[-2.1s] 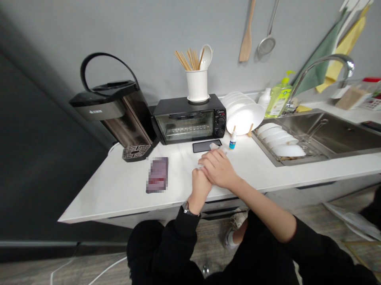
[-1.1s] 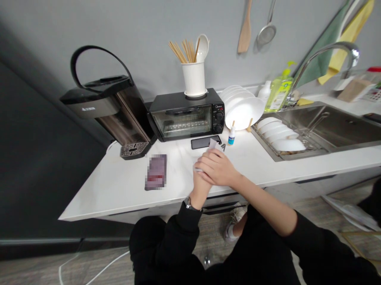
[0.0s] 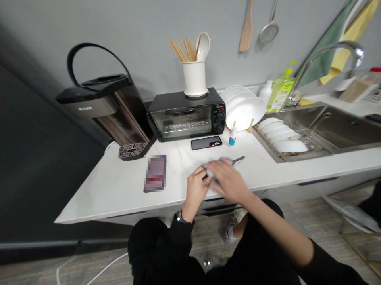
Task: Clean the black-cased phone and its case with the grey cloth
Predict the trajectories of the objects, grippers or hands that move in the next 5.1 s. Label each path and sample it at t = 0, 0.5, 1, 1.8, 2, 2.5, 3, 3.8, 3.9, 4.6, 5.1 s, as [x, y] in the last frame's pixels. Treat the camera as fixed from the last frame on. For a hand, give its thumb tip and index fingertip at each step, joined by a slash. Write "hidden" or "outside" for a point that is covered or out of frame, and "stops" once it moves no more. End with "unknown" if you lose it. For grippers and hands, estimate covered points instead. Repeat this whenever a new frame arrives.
grey cloth: [217, 172] [213, 175] [212, 169] [213, 173] [215, 166] [232, 159] [222, 162] [216, 169] [219, 169] [231, 162] [214, 173]
right hand: [212, 179]/[213, 160] [206, 188]/[209, 162] [209, 188]/[210, 163] [210, 189]/[213, 162] [210, 188]/[213, 162] [213, 179]/[223, 155] [213, 181]/[218, 157] [209, 184]/[210, 162] [211, 181]/[211, 161] [212, 183]/[218, 158] [211, 187]/[212, 162]

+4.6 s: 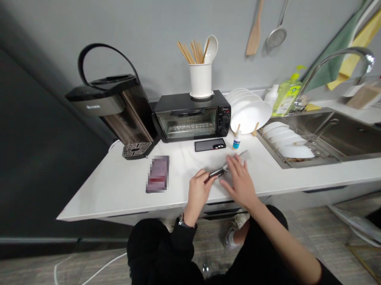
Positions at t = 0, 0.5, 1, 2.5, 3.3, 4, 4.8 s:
grey cloth: [234, 165] [217, 176] [233, 163] [231, 165] [231, 162] [222, 169] [236, 160]
right hand: [215, 186]/[221, 161] [214, 191]/[215, 165] [216, 182]/[219, 158] [215, 185]/[216, 162] [218, 179]/[217, 159] [211, 186]/[212, 162] [215, 183]/[220, 159]

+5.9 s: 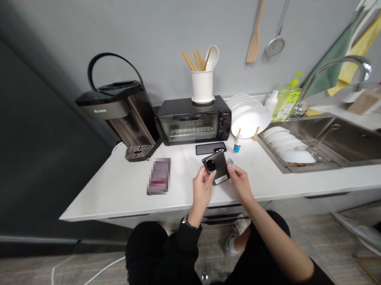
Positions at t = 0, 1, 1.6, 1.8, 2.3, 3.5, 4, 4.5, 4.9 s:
dark grey smartphone: [217, 168] [225, 164] [222, 167] [224, 168] [235, 175] [228, 179] stops
grey cloth: [230, 165] [216, 166] [213, 167] [221, 165] [244, 169] [217, 183] [225, 174] [215, 185] [229, 173]
left hand: [217, 171]/[215, 170] [216, 176]/[215, 180] [217, 178]/[218, 174] [218, 180]/[219, 177] [227, 185]/[227, 175] [218, 193]/[214, 163] [222, 194]/[215, 163] stops
right hand: [229, 165]/[223, 168] [207, 171]/[213, 165] [206, 166]/[211, 167] [211, 166]/[215, 170] [245, 169]/[242, 167] [215, 199]/[218, 181] [215, 195]/[222, 173] [215, 203]/[219, 175] [220, 193]/[225, 170]

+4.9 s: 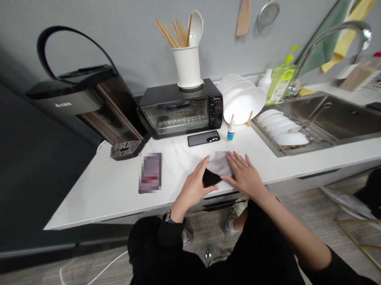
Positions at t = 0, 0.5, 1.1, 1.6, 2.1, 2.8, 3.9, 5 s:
grey cloth: [221, 163] [208, 178] [211, 179] [226, 162] [217, 174] [225, 166] [221, 167] [209, 177]
left hand: [215, 187]/[208, 157] [213, 191]/[208, 158] [215, 191]/[209, 158] [214, 190]/[209, 159] [214, 189]/[210, 159] [213, 188]/[210, 160] [214, 184]/[206, 167] [215, 185]/[206, 168]
right hand: [214, 185]/[218, 160] [209, 194]/[212, 166] [211, 200]/[212, 170] [212, 190]/[217, 164] [216, 193]/[218, 166] [216, 189]/[217, 165] [218, 179]/[213, 164] [216, 194]/[214, 167]

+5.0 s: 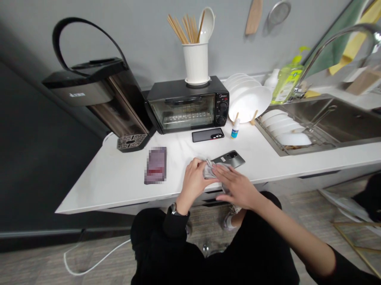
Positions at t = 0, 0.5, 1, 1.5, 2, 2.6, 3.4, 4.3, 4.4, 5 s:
grey cloth: [213, 170] [212, 170] [232, 159] [230, 156] [217, 166] [234, 155] [215, 170] [210, 156] [209, 159] [221, 160]
left hand: [218, 179]/[210, 162] [217, 179]/[210, 163] [217, 180]/[211, 162] [217, 180]/[211, 163] [217, 181]/[211, 163] [217, 181]/[213, 163] [216, 182]/[211, 167] [211, 174]/[206, 162] stops
right hand: [219, 187]/[218, 161] [218, 185]/[215, 163] [223, 182]/[222, 159] [218, 181]/[219, 158] [219, 186]/[218, 161] [224, 177]/[227, 156] [221, 189]/[219, 164] [213, 159]/[207, 156] [213, 165]/[206, 158] [214, 178]/[216, 154]

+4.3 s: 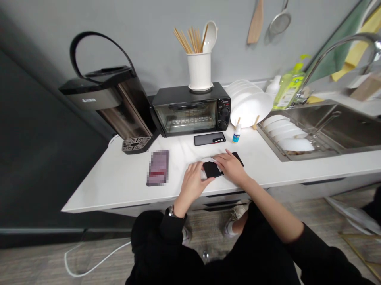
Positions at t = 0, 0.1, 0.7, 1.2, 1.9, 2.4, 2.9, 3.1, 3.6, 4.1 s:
grey cloth: [212, 161] [210, 164] [223, 164] [211, 173] [220, 170] [217, 171] [222, 167] [229, 159] [221, 163] [213, 169]
right hand: [214, 163]/[209, 160] [214, 169]/[208, 162] [215, 183]/[218, 159] [216, 187]/[215, 162] [214, 189]/[216, 163] [213, 188]/[213, 163] [215, 187]/[217, 161] [217, 182]/[221, 159] [214, 181]/[217, 161] [214, 182]/[216, 163]

